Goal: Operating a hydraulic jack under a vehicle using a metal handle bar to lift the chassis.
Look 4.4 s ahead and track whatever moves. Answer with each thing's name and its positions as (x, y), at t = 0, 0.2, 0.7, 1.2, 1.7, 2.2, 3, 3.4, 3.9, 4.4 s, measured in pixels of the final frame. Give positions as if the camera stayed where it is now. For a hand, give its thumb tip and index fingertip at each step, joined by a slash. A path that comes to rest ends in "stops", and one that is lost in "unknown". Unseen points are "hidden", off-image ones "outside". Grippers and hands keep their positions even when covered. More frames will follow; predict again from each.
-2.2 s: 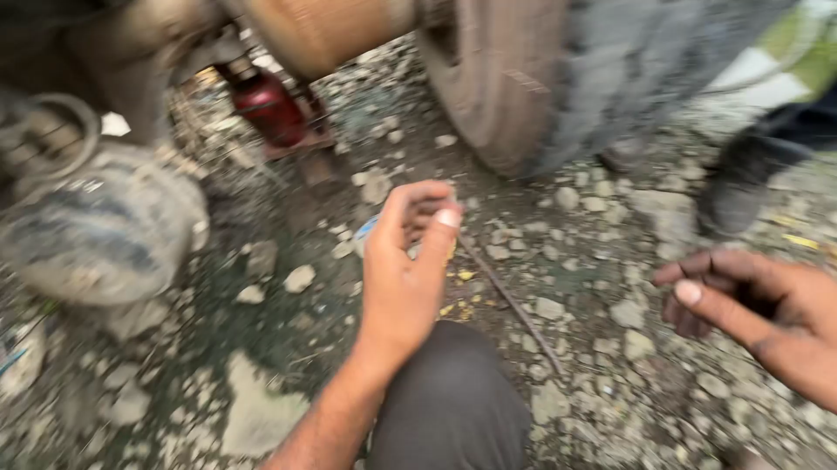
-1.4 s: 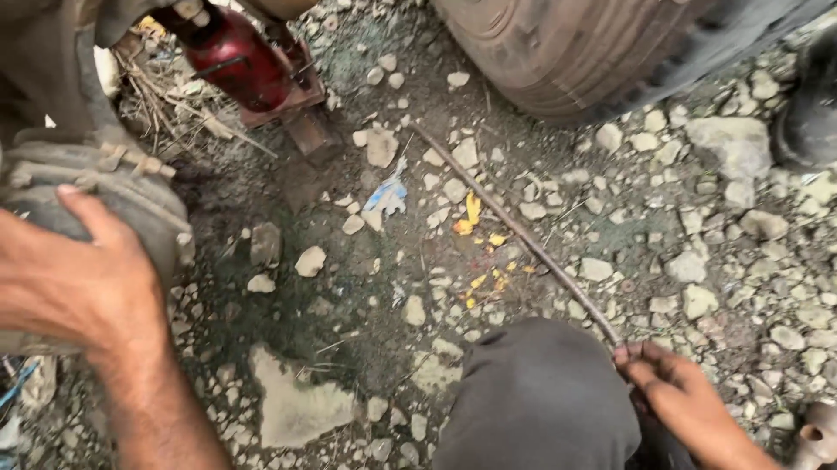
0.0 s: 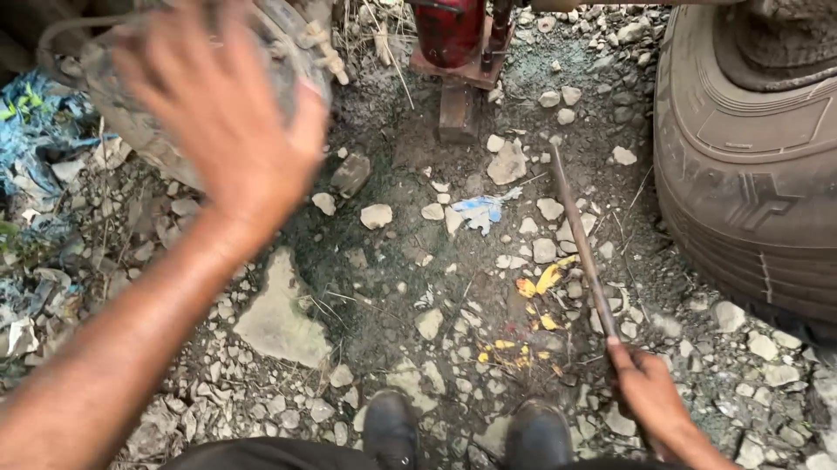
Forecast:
long metal jack handle bar: (602, 307) (582, 289) (481, 218) (473, 200) (457, 197) (483, 234) (485, 217) (469, 198) (464, 164) (459, 147)
left hand: (302, 104)/(250, 31) (477, 198)/(453, 156) (482, 162)/(484, 165) (466, 153)/(471, 150) (456, 167)/(456, 165) (444, 246)/(448, 233) (469, 166)/(476, 174) (452, 163)/(455, 145) (460, 118)/(460, 97) (437, 100)/(448, 109)
right hand: (615, 345)/(607, 368) (576, 304)/(574, 339) (461, 238)/(457, 258) (453, 213)/(441, 229) (447, 216)/(442, 234) (471, 224)/(493, 231) (460, 244)/(450, 266) (444, 222)/(431, 238) (441, 177)/(429, 184) (423, 134)/(411, 145)

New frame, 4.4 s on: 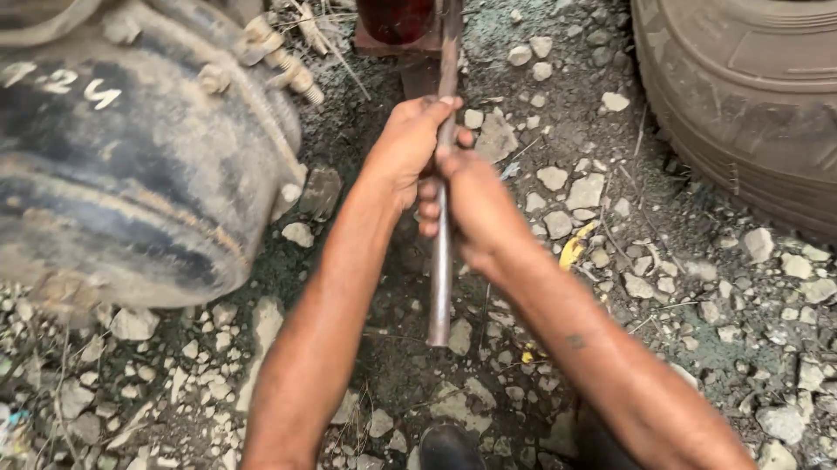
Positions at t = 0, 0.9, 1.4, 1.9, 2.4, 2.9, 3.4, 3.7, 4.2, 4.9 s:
long metal jack handle bar: (446, 137) (444, 146) (446, 115) (442, 97) (446, 120) (448, 52) (441, 112) (433, 41) (438, 115) (444, 107)
left hand: (445, 95)/(458, 104) (453, 158)/(456, 155) (454, 116)/(460, 122) (441, 94)/(452, 115) (453, 170)/(452, 158) (451, 58)/(465, 77) (443, 157)/(448, 160) (425, 44)/(443, 76) (440, 165)/(444, 169) (449, 175)/(444, 171)
right hand: (445, 147)/(433, 164) (437, 212)/(428, 220) (441, 157)/(428, 166) (439, 119)/(421, 142) (441, 195)/(432, 189) (451, 79)/(426, 99) (434, 185)/(425, 193) (434, 66)/(414, 96) (434, 188)/(426, 191) (438, 186)/(437, 178)

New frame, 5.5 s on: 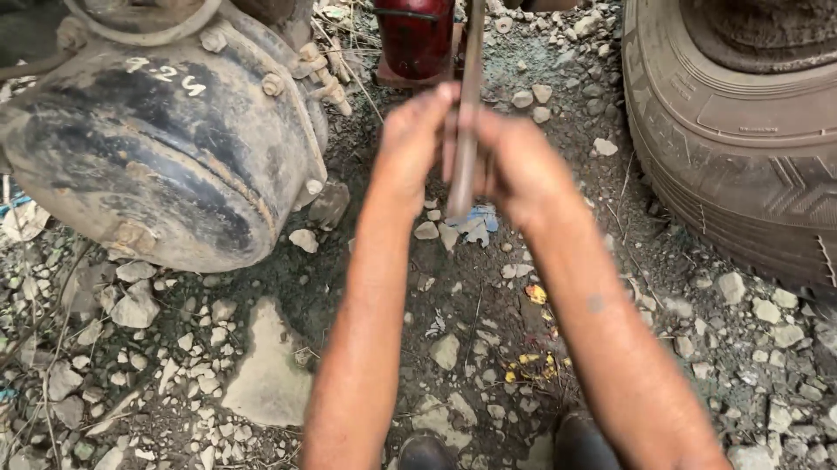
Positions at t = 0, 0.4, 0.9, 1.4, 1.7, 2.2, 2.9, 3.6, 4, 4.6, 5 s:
long metal jack handle bar: (472, 72) (467, 130) (466, 105) (462, 87) (464, 105) (456, 83) (460, 121) (469, 129) (478, 53) (457, 93) (460, 121)
left hand: (446, 97)/(465, 112) (457, 180)/(456, 184) (455, 142)/(460, 161) (450, 107)/(468, 142) (453, 136)/(462, 160) (446, 100)/(472, 124) (436, 147)/(448, 169) (438, 183)/(439, 193) (395, 146)/(428, 150) (398, 162)/(425, 171) (401, 151)/(425, 159)
right hand: (460, 118)/(443, 134) (457, 203)/(452, 207) (453, 175)/(442, 187) (451, 135)/(444, 156) (450, 172)/(441, 176) (446, 129)/(439, 144) (444, 191)/(441, 193) (458, 211)/(464, 207) (474, 78)/(461, 92) (440, 155)/(436, 166) (443, 192)/(444, 191)

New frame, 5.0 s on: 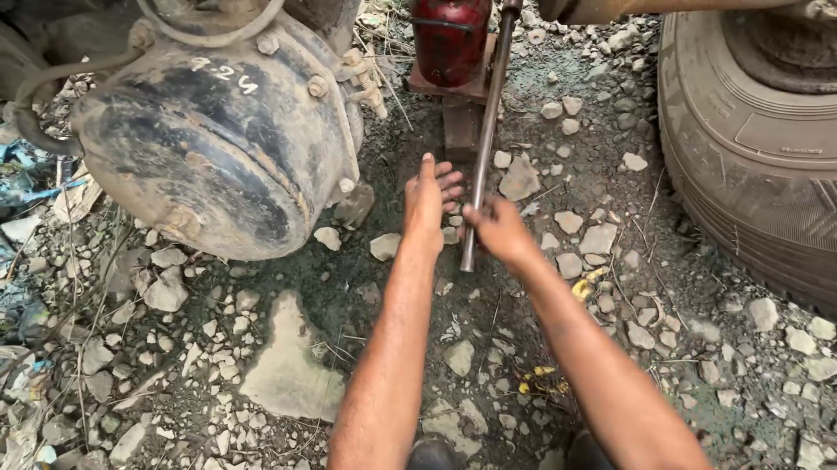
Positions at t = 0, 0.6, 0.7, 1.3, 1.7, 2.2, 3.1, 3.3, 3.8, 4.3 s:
long metal jack handle bar: (488, 131) (499, 64) (503, 89) (494, 59) (486, 127) (513, 50) (507, 68) (491, 120) (505, 45) (483, 128)
left hand: (427, 158)/(450, 166) (426, 133)/(458, 142) (429, 135)/(459, 145) (433, 136)/(461, 146) (468, 169)/(478, 183) (442, 131)/(459, 140) (443, 145)/(460, 155) (442, 120)/(446, 116) outside (281, 22)/outside
right hand: (467, 200)/(467, 199) (490, 88)/(477, 103) (485, 128)/(473, 140) (493, 75)/(481, 88) (469, 211)/(469, 209) (511, 55)/(492, 68) (500, 114)/(485, 126) (477, 210)/(483, 204) (501, 70)/(489, 85) (464, 206)/(468, 206)

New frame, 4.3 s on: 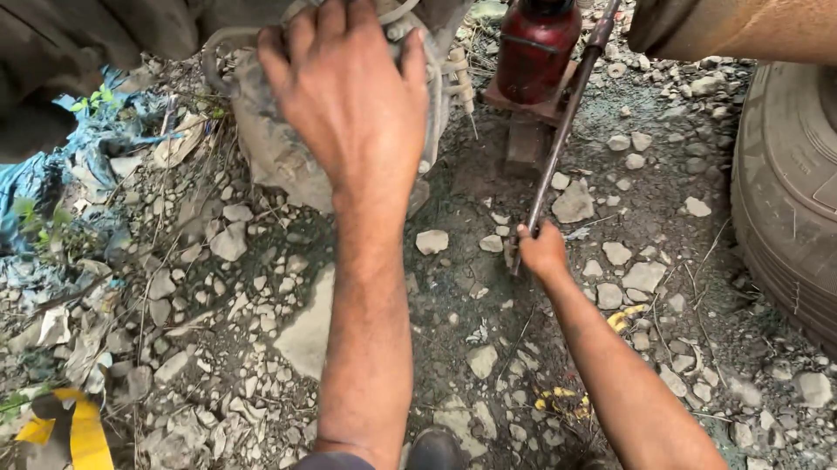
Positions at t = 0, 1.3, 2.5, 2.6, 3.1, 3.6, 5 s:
long metal jack handle bar: (555, 154) (594, 104) (556, 175) (559, 175) (602, 125) (558, 172) (608, 134)
left hand: (413, 31)/outside (554, 129)/(567, 158) (546, 231)/(541, 235) (544, 232)/(538, 235) (599, 139)/(584, 171) (543, 231)/(536, 234) (603, 142)/(590, 164)
right hand: (521, 227)/(525, 227) (582, 141)/(563, 153) (529, 244)/(537, 243) (530, 245)/(534, 242) (591, 151)/(573, 167) (530, 245)/(534, 247) (598, 156)/(581, 169)

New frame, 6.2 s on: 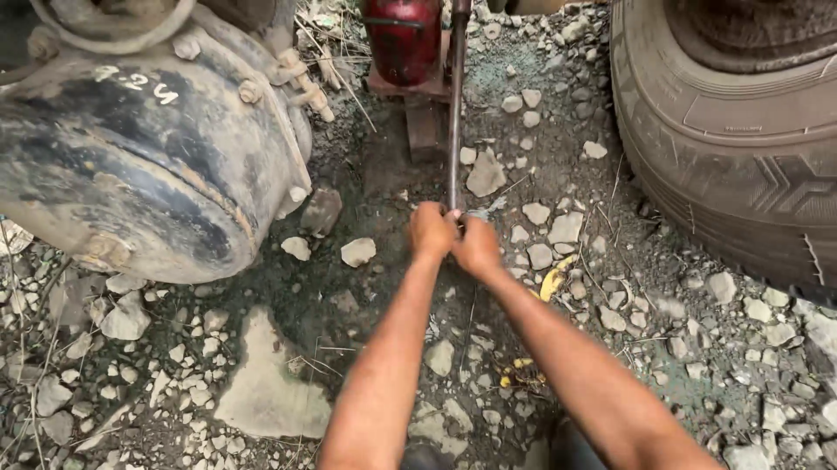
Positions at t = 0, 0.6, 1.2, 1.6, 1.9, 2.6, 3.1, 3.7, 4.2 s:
long metal jack handle bar: (455, 131) (463, 60) (458, 124) (454, 125) (452, 132) (455, 132) (456, 71) (449, 138) (459, 115)
left hand: (458, 209)/(450, 215) (462, 97)/(462, 131) (457, 182)/(454, 190) (457, 194)/(450, 200) (451, 213)/(445, 214) (453, 207)/(446, 204) (461, 93)/(454, 119) (449, 210)/(443, 210) (463, 144)/(458, 151)
right hand: (447, 225)/(454, 224) (458, 101)/(447, 139) (446, 200)/(448, 218) (448, 211)/(454, 212) (445, 225)/(449, 224) (441, 221)/(445, 219) (449, 105)/(440, 129) (439, 221)/(443, 223) (455, 154)/(449, 166)

